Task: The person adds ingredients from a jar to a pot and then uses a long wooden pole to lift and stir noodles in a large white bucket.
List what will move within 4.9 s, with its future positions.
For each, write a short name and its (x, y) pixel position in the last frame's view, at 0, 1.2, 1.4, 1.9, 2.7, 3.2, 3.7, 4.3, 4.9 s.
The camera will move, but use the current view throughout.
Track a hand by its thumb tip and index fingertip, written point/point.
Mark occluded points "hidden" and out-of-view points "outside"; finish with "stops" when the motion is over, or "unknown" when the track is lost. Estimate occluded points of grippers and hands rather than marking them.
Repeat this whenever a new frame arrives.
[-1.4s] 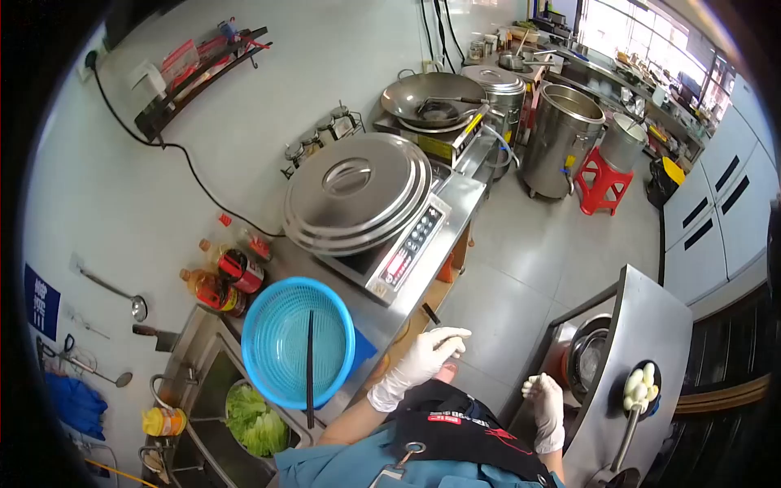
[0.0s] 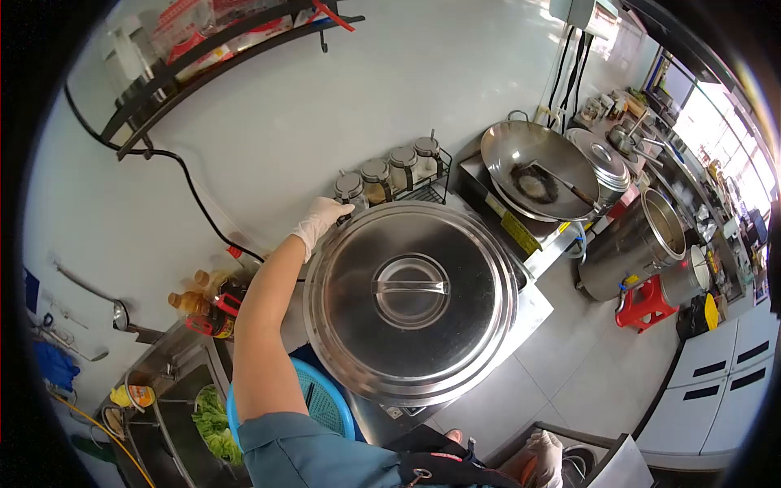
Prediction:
glass seasoning jar with metal lid: (350, 193) (638, 456) outside outside outside outside hidden outside outside
small metal spoon: hidden (627, 408) (627, 408) outside outside outside outside hidden hidden
left hand: (351, 207)/(343, 216) (593, 425)/(584, 423) outside outside outside outside outside outside outside
right hand: (549, 432)/(540, 438) outside outside outside outside outside outside unknown

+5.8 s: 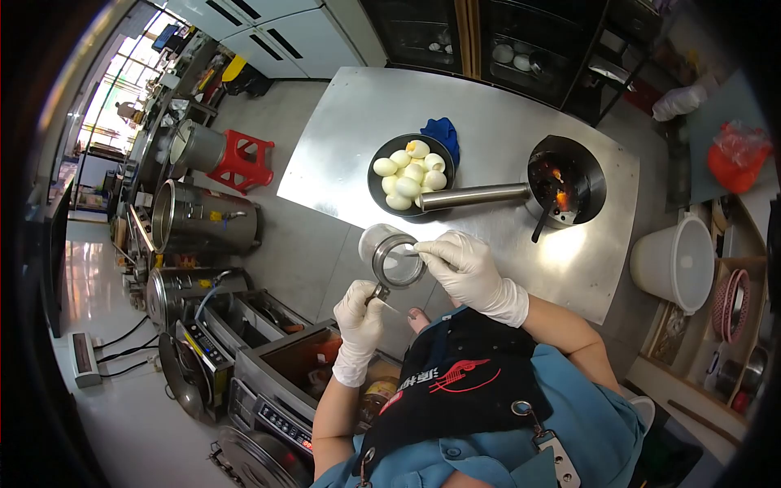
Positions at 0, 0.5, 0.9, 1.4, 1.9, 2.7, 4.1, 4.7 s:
glass seasoning jar with metal lid: (392, 255) (390, 256) (387, 261) (357, 276) (210, 476) outside outside outside
glass seasoning jar with metal lid: hidden hidden hidden hidden (219, 459) (219, 459) (217, 459) (159, 415)
left hand: (385, 295)/(375, 293) (384, 296)/(375, 295) (381, 299)/(373, 298) (348, 308)/(347, 306) outside outside (214, 456)/(215, 454) (162, 422)/(164, 416)
right hand: (426, 257)/(424, 250) (421, 258)/(420, 252) (420, 257)/(417, 251) (385, 268)/(374, 250) (280, 339)/(276, 337) (250, 365)/(249, 364) (215, 305)/(216, 303) (210, 325)/(212, 321)

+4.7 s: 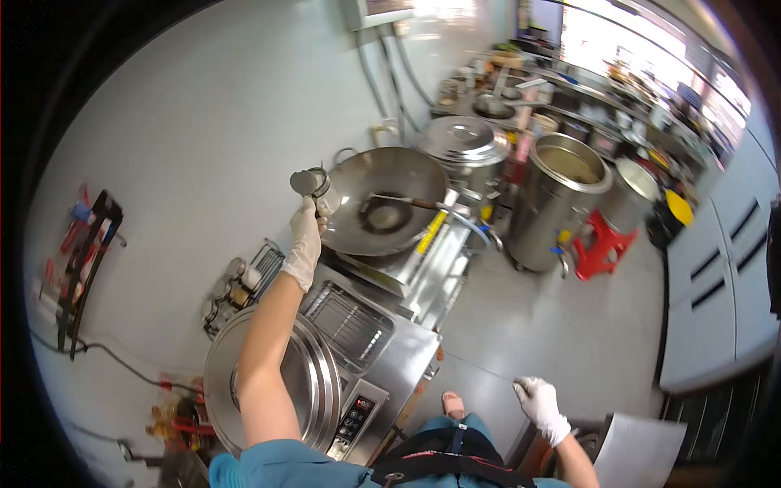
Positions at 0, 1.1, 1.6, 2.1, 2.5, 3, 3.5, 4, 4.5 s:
left hand: (306, 196)/(320, 207) outside unknown

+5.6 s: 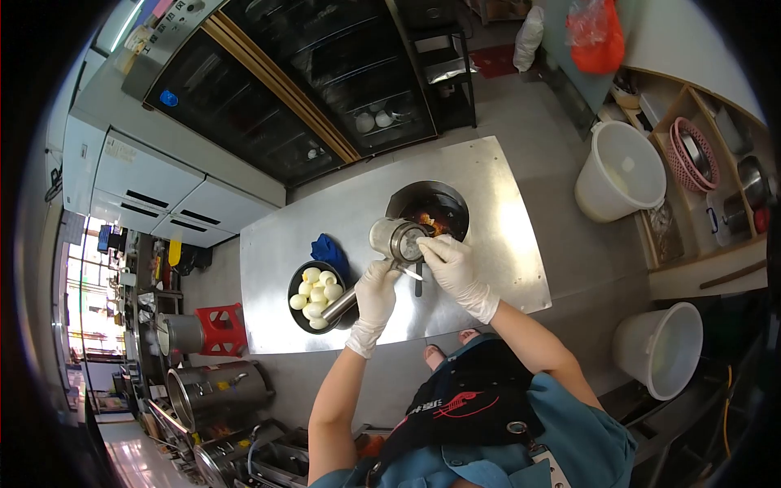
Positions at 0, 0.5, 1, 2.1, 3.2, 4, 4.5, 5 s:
glass seasoning jar with metal lid: (398, 239) (400, 236) (383, 230) (274, 421) outside stops
small metal spoon: (415, 242) (420, 238) (436, 220) hidden hidden hidden hidden hidden
left hand: (393, 271)/(392, 269) (395, 268)/(393, 266) (382, 253)/(378, 245) (271, 432)/(292, 431) outside outside outside outside
right hand: (425, 248)/(424, 242) (430, 238)/(426, 239) (465, 218)/(460, 219) (300, 336)/(295, 337) (257, 475)/(258, 471) (270, 471)/(270, 468) (275, 471)/(276, 468) (279, 466)/(280, 462)

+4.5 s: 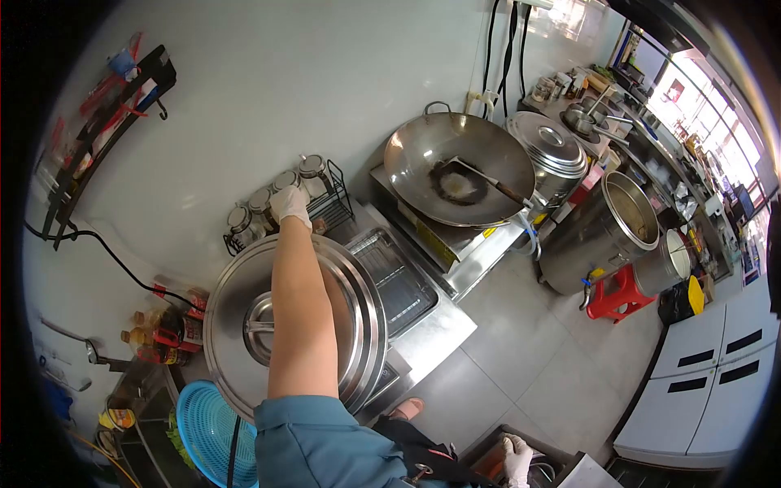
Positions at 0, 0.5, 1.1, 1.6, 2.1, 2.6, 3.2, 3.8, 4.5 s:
glass jar of pale powder with metal lid: (287, 185) (288, 181) (357, 170) (573, 472) outside outside outside outside outside
left hand: (300, 203)/(293, 203) (287, 169)/(293, 180) (331, 163)/(337, 177) (546, 475)/(539, 478) outside outside outside outside outside
right hand: (506, 440)/(506, 437) (505, 448)/(505, 445) (511, 470)/(512, 466) outside outside outside outside outside unknown

